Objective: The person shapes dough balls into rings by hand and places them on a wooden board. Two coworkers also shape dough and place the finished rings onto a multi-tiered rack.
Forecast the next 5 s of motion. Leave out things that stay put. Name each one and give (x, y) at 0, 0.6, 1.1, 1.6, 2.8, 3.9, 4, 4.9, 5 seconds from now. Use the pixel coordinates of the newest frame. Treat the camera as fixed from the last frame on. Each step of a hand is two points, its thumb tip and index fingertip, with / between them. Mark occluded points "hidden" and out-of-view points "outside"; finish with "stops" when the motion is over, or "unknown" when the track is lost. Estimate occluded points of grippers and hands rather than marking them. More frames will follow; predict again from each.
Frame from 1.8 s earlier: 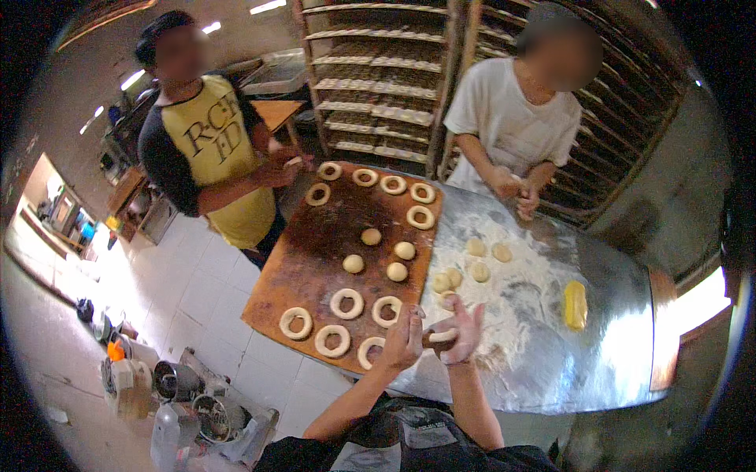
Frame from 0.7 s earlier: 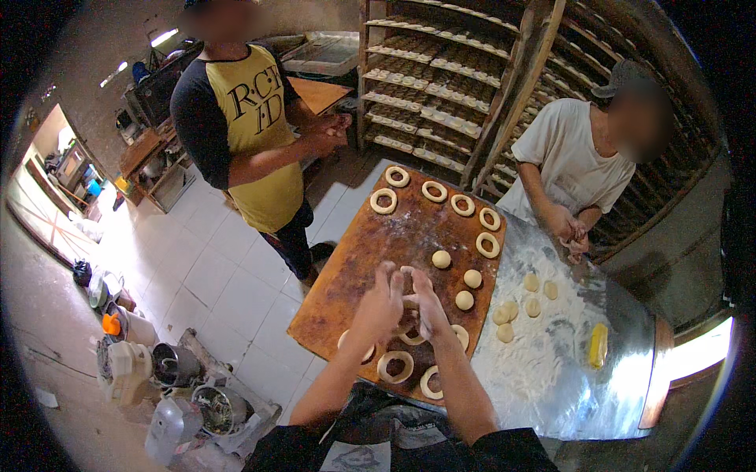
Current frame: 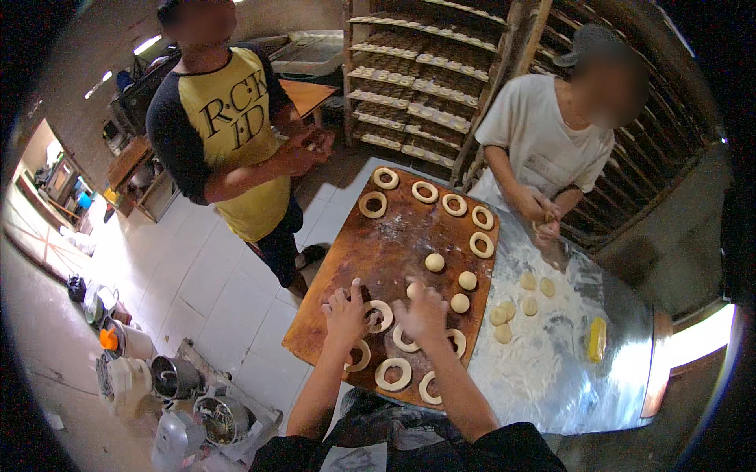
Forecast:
dough piece: (459, 303) (471, 320) (497, 342) (518, 360) (503, 363) (486, 353) (481, 345) (478, 305) (475, 306)
dough piece: (413, 290) (504, 345) (515, 359) (524, 371) (524, 360) stops
left hand: (369, 310)/(357, 283) (471, 324)/(470, 312) (526, 349)/(533, 331) (520, 343)/(519, 333) (493, 359)/(499, 346) (478, 334)/(478, 327) (480, 332)/(478, 328) (477, 301)/(471, 287) (474, 285)/(465, 276)
right hand: (404, 305)/(417, 283) (502, 346)/(514, 336) (536, 352)/(551, 338) (535, 371)/(539, 363) (512, 366)/(502, 340) (508, 332)/(491, 310) (506, 332)/(495, 308) (490, 294)/(480, 281) (477, 284)/(480, 279)

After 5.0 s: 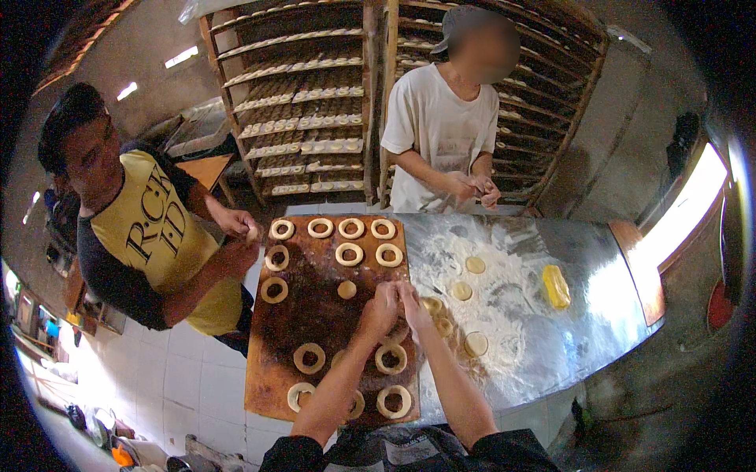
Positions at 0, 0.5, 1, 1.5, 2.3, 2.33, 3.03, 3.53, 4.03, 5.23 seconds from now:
dough piece: (476, 345) (476, 345) (472, 348) (509, 348) (509, 368) (496, 373) (307, 395) (263, 394) stops
dough piece: (442, 329) (442, 329) (442, 329) (442, 329) (442, 329) (442, 329) (442, 329) (442, 329) (442, 329) (487, 348)
left hand: (395, 295)/(386, 290) (380, 320)/(366, 296) (447, 342)/(440, 332) (493, 352)/(492, 337) (483, 356)/(477, 353) (479, 358)/(473, 355) (301, 384)/(291, 374) (238, 368)/(223, 369) (268, 393)/(242, 382) (489, 358)/(480, 348)
right hand: (398, 293)/(403, 287) (396, 320)/(411, 288) (465, 347)/(476, 336) (496, 340)/(505, 314) (495, 348)/(480, 339) (492, 351)/(476, 341) (305, 362)/(296, 357) (253, 360)/(258, 330) (269, 388)/(256, 352) (487, 343)/(491, 317)

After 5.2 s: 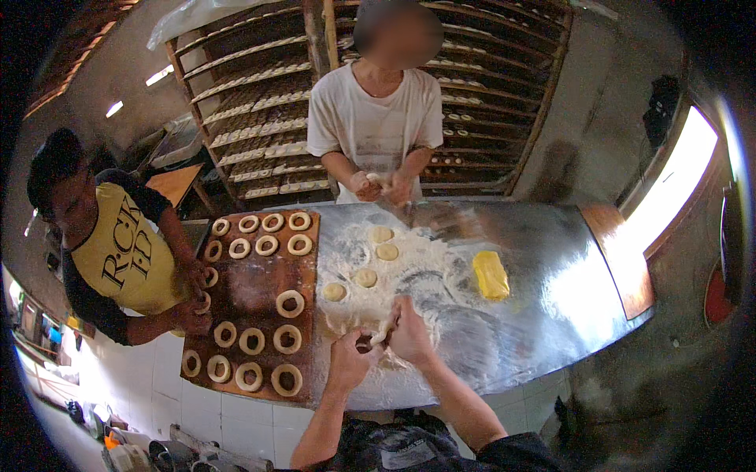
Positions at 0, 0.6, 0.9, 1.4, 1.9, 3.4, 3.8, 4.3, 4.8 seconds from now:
dough piece: (378, 336) (364, 331) (392, 337) (396, 345) (298, 329) (257, 310) stops
dough piece: (365, 278) (365, 278) (365, 278) (365, 278) (365, 278) (391, 254) (390, 290) (400, 299) (421, 315)
left hand: (381, 347)/(374, 336) (372, 337)/(360, 318) (383, 327)/(366, 310) (384, 342)/(370, 335) (285, 316)/(285, 317) (317, 310)/(312, 291) (385, 293)/(380, 289) (388, 308)/(389, 286) (410, 310)/(404, 308)
right hand: (386, 332)/(391, 305) (379, 329)/(370, 314) (404, 323)/(385, 308) (425, 312)/(397, 308) (289, 311)/(287, 304) (390, 252)/(400, 245) (391, 299)/(399, 283) (403, 315)/(397, 287) (424, 300)/(405, 292)

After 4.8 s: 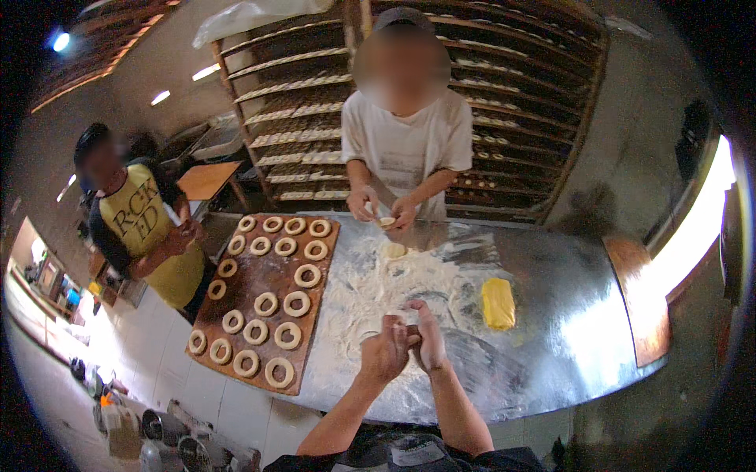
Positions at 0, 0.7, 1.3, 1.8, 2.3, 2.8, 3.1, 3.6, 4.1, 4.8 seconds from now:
dough piece: (408, 332) (352, 333) (251, 295) (235, 269) (233, 290) stops
dough piece: (395, 250) (395, 250) (395, 250) (395, 250) (395, 250) (395, 250) (395, 250) (399, 250) (398, 294) (373, 302)
left hand: (402, 326)/(398, 323) (341, 324)/(345, 321) (267, 288)/(272, 289) (240, 259)/(246, 262) (244, 295)/(238, 281) (247, 300)/(235, 283) (245, 302)/(245, 288) (313, 309)/(315, 297) (398, 303)/(394, 287) (375, 305)/(375, 302)
right hand: (415, 318)/(401, 308) (373, 308)/(361, 300) (270, 297)/(274, 280) (254, 256)/(257, 262) (254, 292)/(261, 265) (253, 295)/(261, 267) (360, 277)/(362, 275) (385, 261)/(398, 249) (408, 290)/(421, 257) (389, 296)/(376, 284)

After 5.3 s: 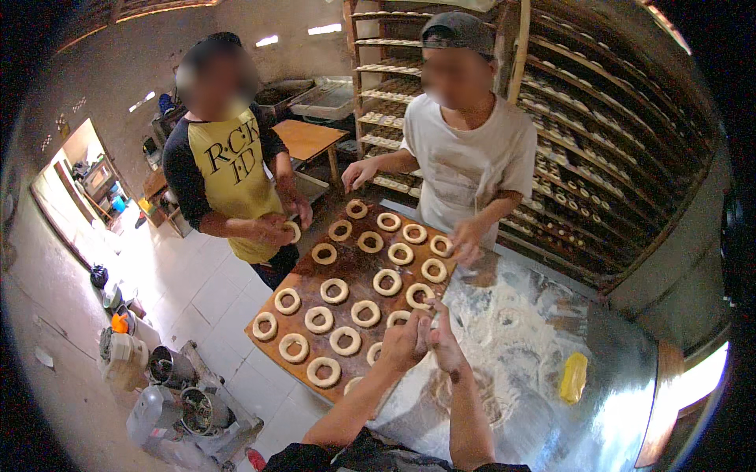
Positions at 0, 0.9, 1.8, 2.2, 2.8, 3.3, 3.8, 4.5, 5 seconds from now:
dough piece: (428, 324) (360, 269) (347, 258) (347, 258) hidden hidden hidden hidden hidden
left hand: (427, 320)/(424, 316) (370, 244)/(359, 236) (399, 375)/(406, 368) outside outside outside (409, 422)/(411, 411) (320, 350)/(309, 348) (360, 351)/(348, 344)
right hand: (447, 325)/(436, 309) (373, 236)/(398, 232) (433, 378)/(441, 376) (467, 461)/(475, 452) outside outside outside (575, 467)/outside (579, 469)/outside

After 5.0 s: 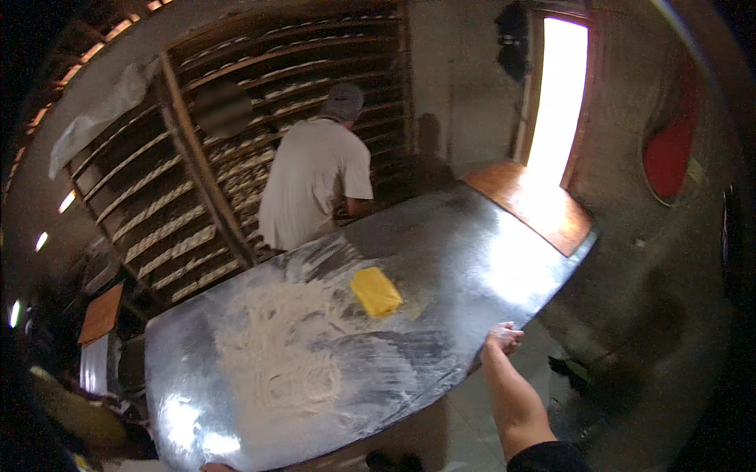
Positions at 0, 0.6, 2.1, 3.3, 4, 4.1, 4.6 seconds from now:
left hand: (220, 427)/(213, 429) (269, 368)/(259, 365) (277, 353)/(268, 349) (215, 468)/outside outside outside (191, 446)/(185, 448)
right hand: (510, 323)/(518, 334) (503, 325)/(513, 336) (501, 324)/(511, 335) (509, 321)/(517, 331) (413, 394)/(411, 387) (360, 417)/(355, 412) (215, 427)/(221, 415)

